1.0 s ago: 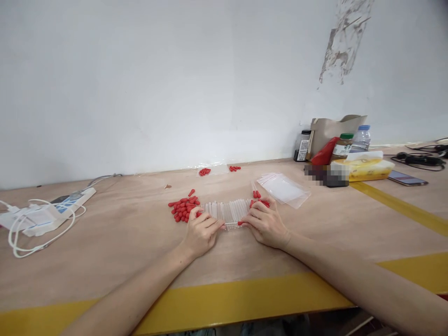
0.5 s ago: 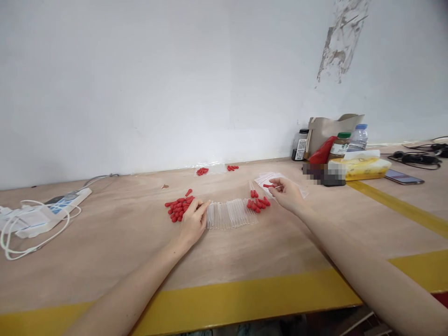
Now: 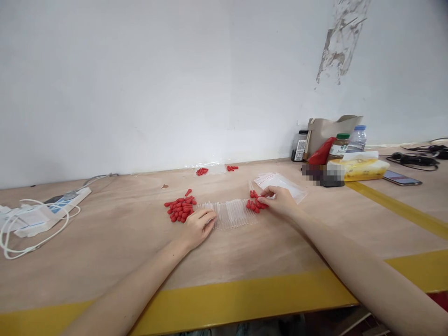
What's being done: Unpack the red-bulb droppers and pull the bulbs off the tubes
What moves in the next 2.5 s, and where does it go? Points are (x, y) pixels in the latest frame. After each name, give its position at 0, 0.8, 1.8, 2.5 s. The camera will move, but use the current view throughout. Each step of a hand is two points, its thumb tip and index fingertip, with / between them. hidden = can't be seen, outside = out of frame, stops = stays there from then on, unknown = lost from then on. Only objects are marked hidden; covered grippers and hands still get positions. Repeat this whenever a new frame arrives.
clear dropper with red bulb: hidden hidden (246, 192) (235, 225)
left hand: (214, 219)/(218, 217) (217, 235)/(220, 218) (210, 221)/(214, 205) (223, 225)/(226, 226)
right hand: (261, 198)/(262, 199) (262, 192)/(262, 197) (250, 194)/(253, 196) (247, 224)/(244, 225)

